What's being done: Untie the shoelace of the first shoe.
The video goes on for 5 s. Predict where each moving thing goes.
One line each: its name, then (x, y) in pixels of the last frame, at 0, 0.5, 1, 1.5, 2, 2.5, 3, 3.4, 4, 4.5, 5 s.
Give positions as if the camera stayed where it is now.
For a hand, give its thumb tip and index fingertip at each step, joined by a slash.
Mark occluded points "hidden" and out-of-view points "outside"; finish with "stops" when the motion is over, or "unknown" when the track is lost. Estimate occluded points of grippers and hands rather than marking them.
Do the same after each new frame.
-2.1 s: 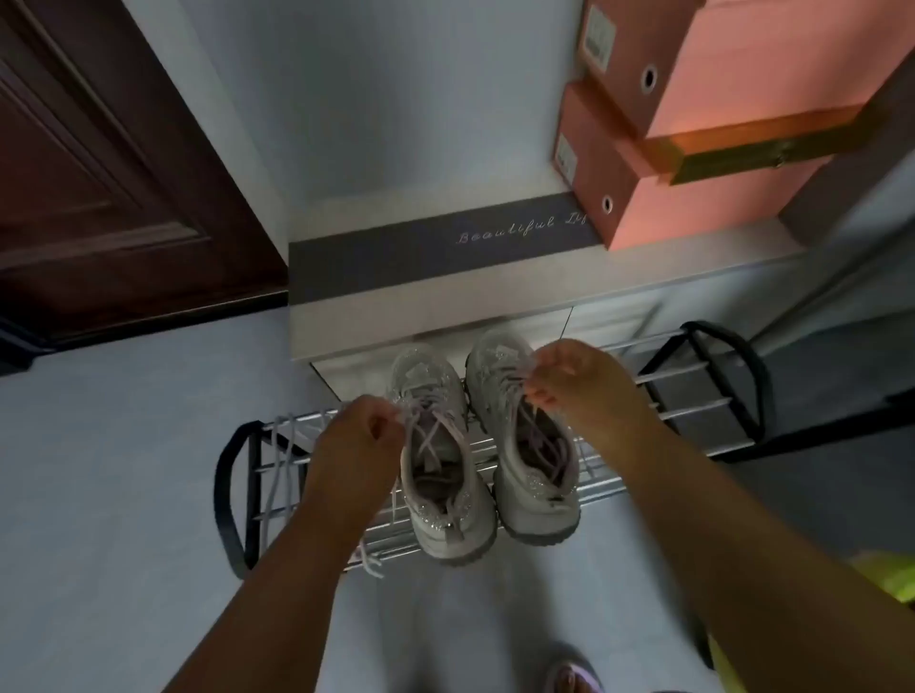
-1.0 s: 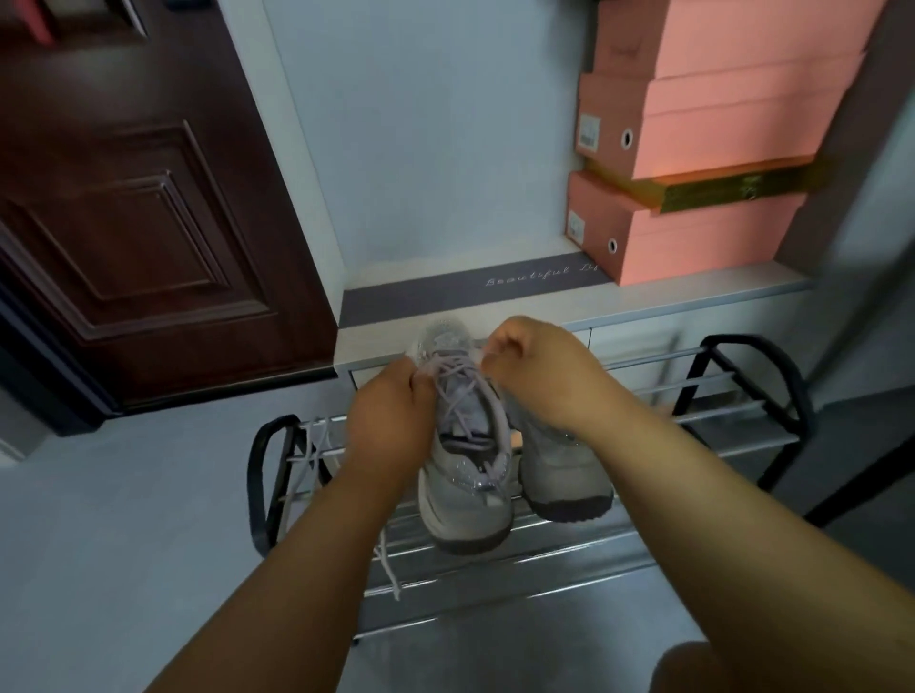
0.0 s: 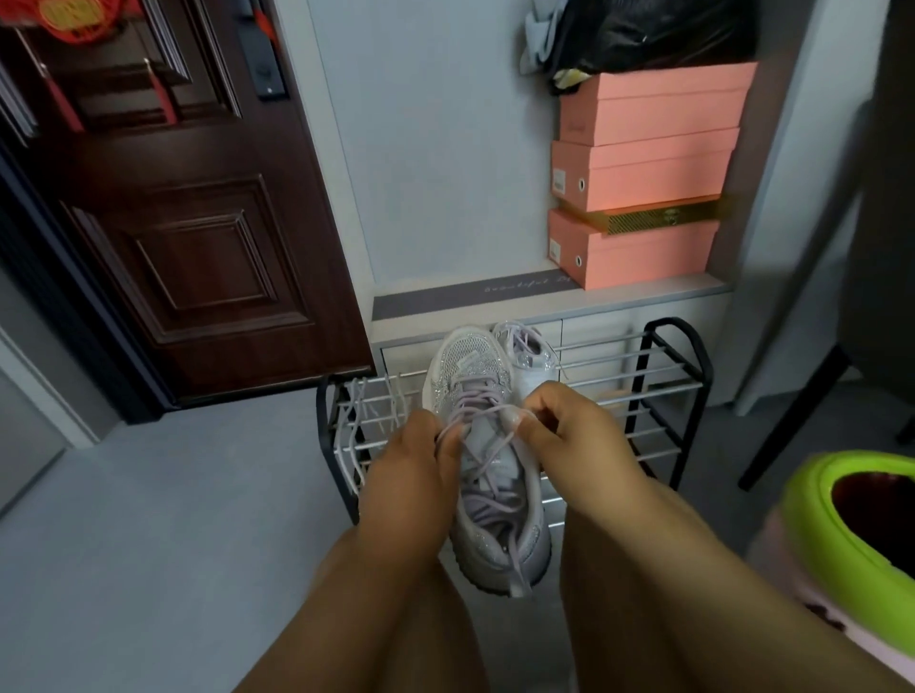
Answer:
light grey sparkly sneaker: (488, 460) (502, 501) (500, 512) (505, 507) (496, 504) stops
pale lilac shoelace: (482, 421) (497, 473) (501, 483) (505, 476) (497, 472) (501, 470) (493, 475) (493, 472) (498, 477) (494, 468) (487, 471)
left hand: (459, 424)/(439, 445) (476, 497)/(461, 506) (477, 504)/(462, 515) (475, 471)/(483, 489) (442, 435)/(431, 440) (478, 470)/(453, 503) (420, 432)/(424, 462) (420, 420)/(423, 455) (481, 465)/(468, 491) (404, 414)/(401, 448) (432, 420)/(440, 456)
right hand: (507, 409)/(530, 429) (517, 471)/(535, 482) (515, 492)/(541, 497) (517, 483)/(534, 478) (597, 398)/(608, 388) (516, 483)/(533, 486) (545, 444)/(557, 447) (531, 443)/(552, 455) (506, 477)/(532, 478) (578, 399)/(597, 425) (504, 463)/(522, 480)

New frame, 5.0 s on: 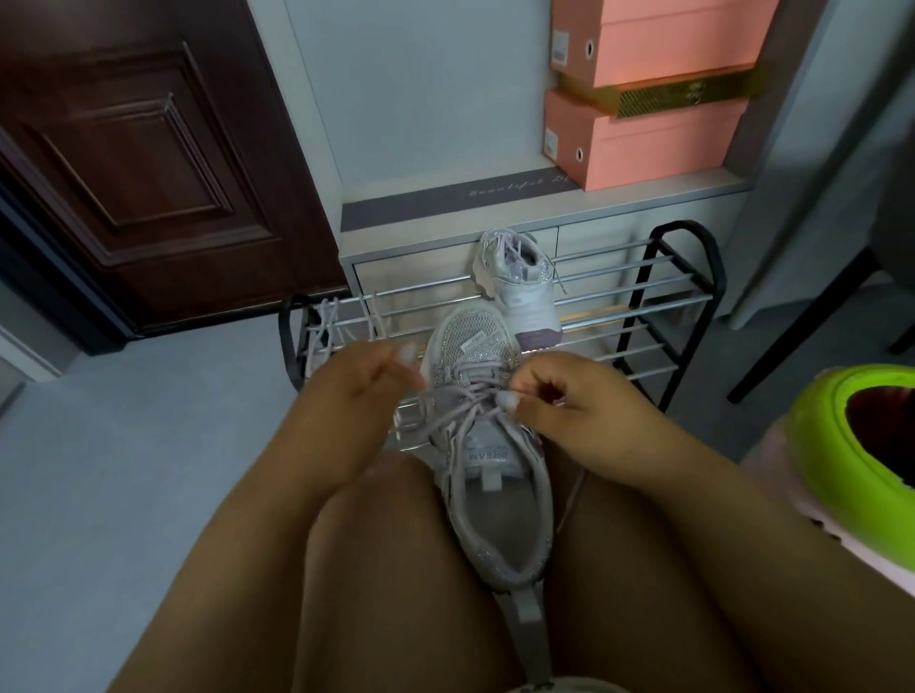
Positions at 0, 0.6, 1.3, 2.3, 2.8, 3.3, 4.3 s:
pale lilac shoelace: (476, 400) (478, 410) (488, 392) (493, 396) (495, 395) (486, 392) (485, 390)
left hand: (409, 347)/(421, 389) (466, 385)/(455, 407) (424, 366)/(409, 380) (461, 410)/(465, 402) (470, 409)/(481, 403) (375, 347)/(393, 367) (332, 348)/(334, 380)
right hand: (498, 396)/(520, 414) (489, 389)/(517, 401) (554, 333)/(573, 326) (516, 379)/(535, 398) (526, 363)/(531, 386) (589, 318)/(597, 346) (624, 297)/(631, 331)

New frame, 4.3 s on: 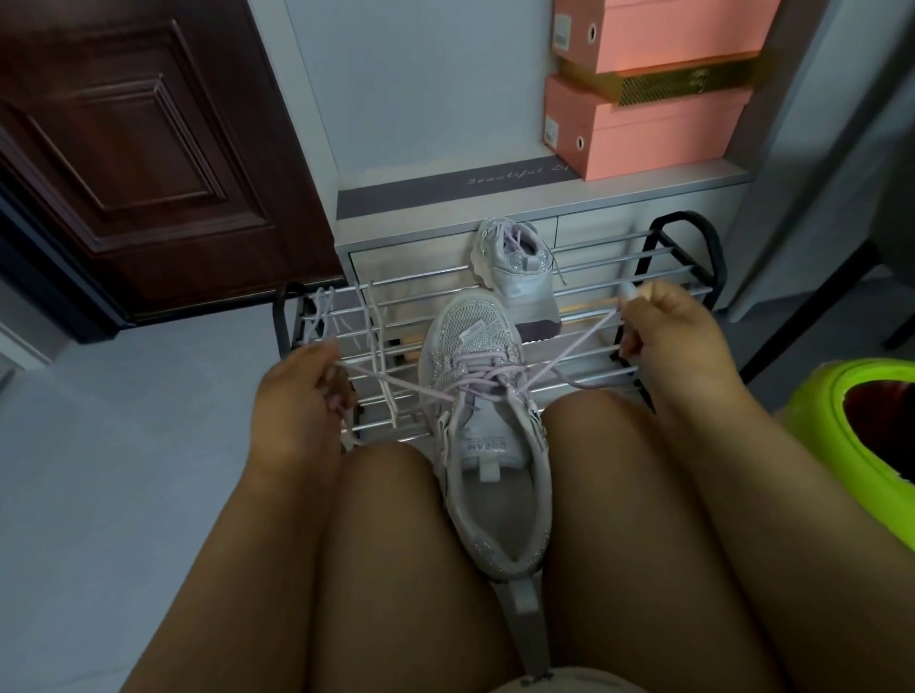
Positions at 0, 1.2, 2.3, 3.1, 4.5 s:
left hand: (327, 337)/(329, 370) (461, 360)/(460, 376) (384, 349)/(367, 375) (470, 376)/(445, 407) (386, 353)/(397, 363)
right hand: (627, 287)/(633, 322) (538, 333)/(550, 372) (555, 319)/(591, 327) (503, 377)/(516, 378) (556, 332)/(564, 328)

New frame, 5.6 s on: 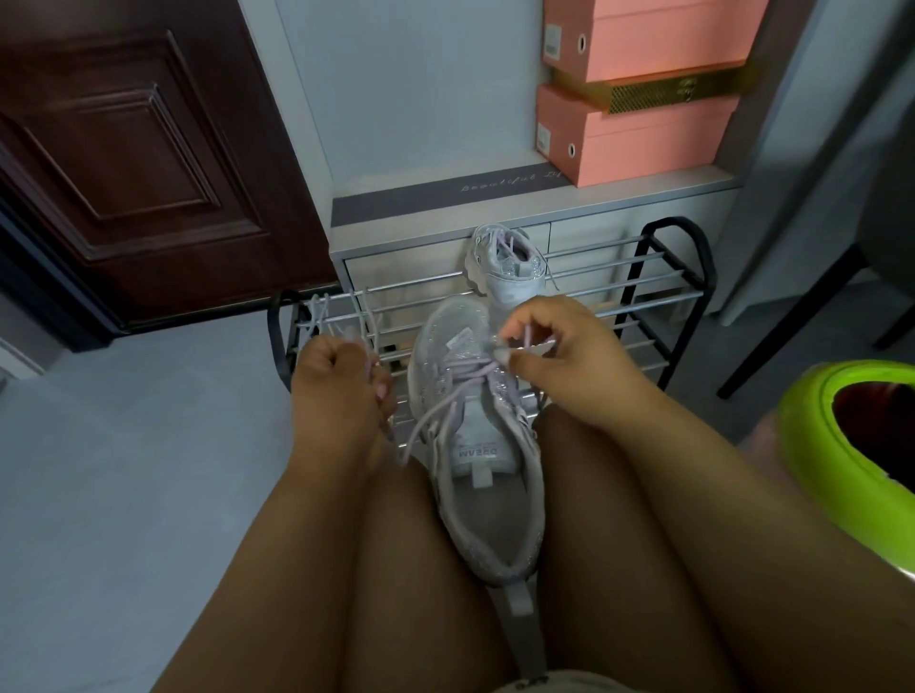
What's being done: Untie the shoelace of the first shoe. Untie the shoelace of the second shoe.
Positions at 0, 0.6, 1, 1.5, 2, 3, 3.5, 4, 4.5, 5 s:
pale lilac shoelace: (472, 376) (469, 367) (469, 337) (468, 283) (443, 297) (467, 242) (440, 219) (524, 255) (590, 307) (822, 320)
left hand: (353, 346)/(365, 359) (429, 320)/(445, 314) (457, 269)/(477, 291) (458, 242)/(475, 272) (404, 193)/(418, 217) (441, 227)/(461, 244) (394, 145)/(406, 151) (533, 236)/(532, 278) (571, 274)/(579, 296) (687, 307)/(698, 316)
right hand: (501, 353)/(505, 342) (444, 321)/(463, 333) (413, 193)/(427, 223) (462, 162)/(455, 194) (441, 313)/(455, 335) (486, 193)/(496, 211) (471, 278)/(477, 283) (518, 263)/(526, 280) (580, 272)/(588, 299) (890, 306)/(877, 339)

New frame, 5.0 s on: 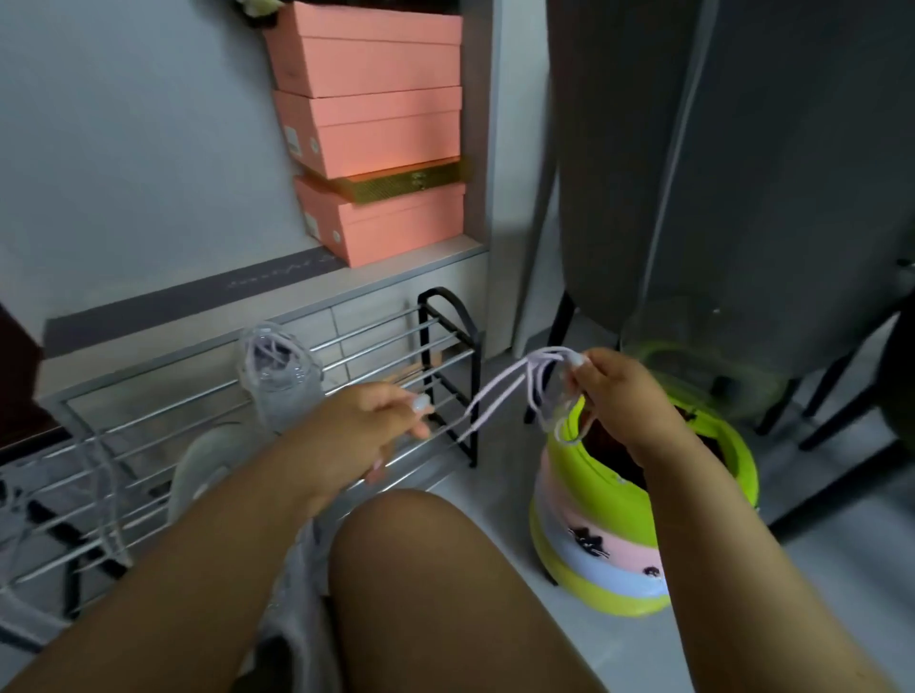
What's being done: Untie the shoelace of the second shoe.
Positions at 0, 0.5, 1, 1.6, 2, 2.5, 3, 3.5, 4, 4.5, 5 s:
light grey sparkly sneaker: (265, 564) (265, 564) (265, 564) (268, 591) (270, 592) (288, 607) (304, 663) (311, 676) (306, 667) (292, 670) (292, 670)
left hand: (419, 400)/(433, 404) (385, 404)/(402, 415) (271, 400)/(280, 411) (224, 539)/(176, 519) (175, 566)/(188, 501) (201, 593)/(203, 603) (252, 660)/(245, 660) (264, 675)/(266, 676) (267, 683)/(277, 675) (258, 621)/(268, 628) (253, 485)/(260, 487)
right hand: (569, 357)/(568, 386) (620, 394)/(619, 407) (354, 376)/(372, 394) (208, 413)/(252, 424) (239, 554)/(249, 495) (294, 556)/(292, 549) (313, 598)/(331, 604) (325, 619)/(330, 612) (323, 619)/(325, 618) (292, 574)/(296, 583) (273, 428)/(283, 436)

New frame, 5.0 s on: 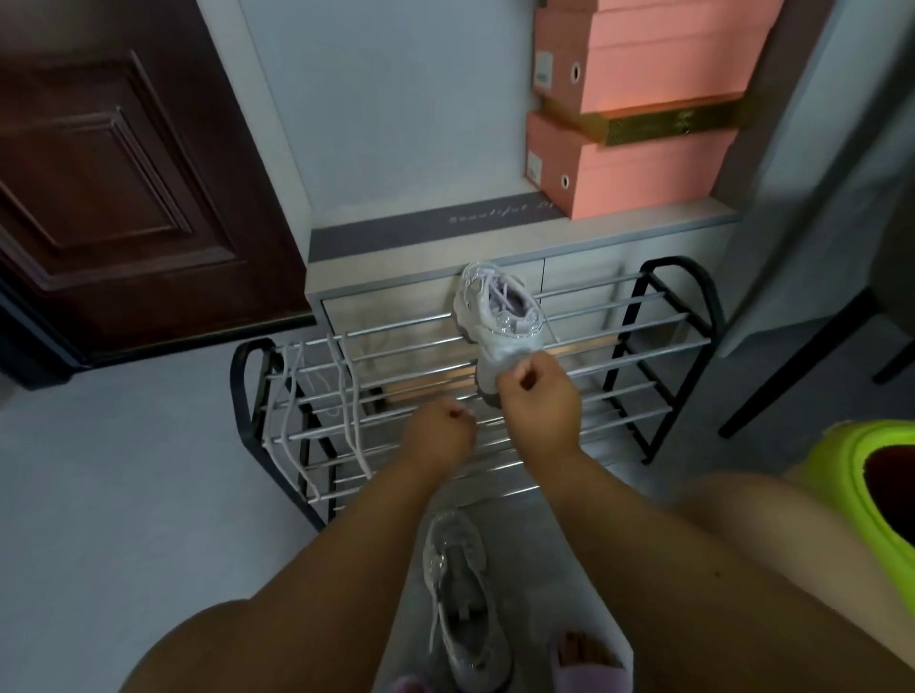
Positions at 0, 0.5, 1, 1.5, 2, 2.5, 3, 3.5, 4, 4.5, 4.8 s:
light grey sparkly sneaker: (502, 324) (504, 335) (496, 322) (460, 366) (476, 462) (481, 604) (476, 604) stops
pale lilac shoelace: (496, 291) (496, 291) (484, 282) (450, 320) (462, 424) (471, 531) (464, 534) (477, 537) (472, 531) (466, 531) (462, 525)
left hand: (469, 421)/(476, 425) (455, 353)/(461, 357) (475, 296)/(470, 326) (425, 316)/(422, 342) (442, 487)/(426, 491) outside (457, 651)/(426, 643) (447, 574)/(459, 608) (333, 544)/(326, 577) (439, 616)/(421, 663) (343, 553)/(359, 597)
right hand: (505, 373)/(516, 385) (504, 324)/(521, 328) (525, 345)/(540, 345) (472, 458)/(500, 458) (469, 484)/(501, 466) (529, 600)/(526, 574) (491, 621)/(523, 602) (500, 549)/(506, 584) (603, 484)/(634, 476) (509, 591)/(535, 599) (575, 481)/(591, 502)

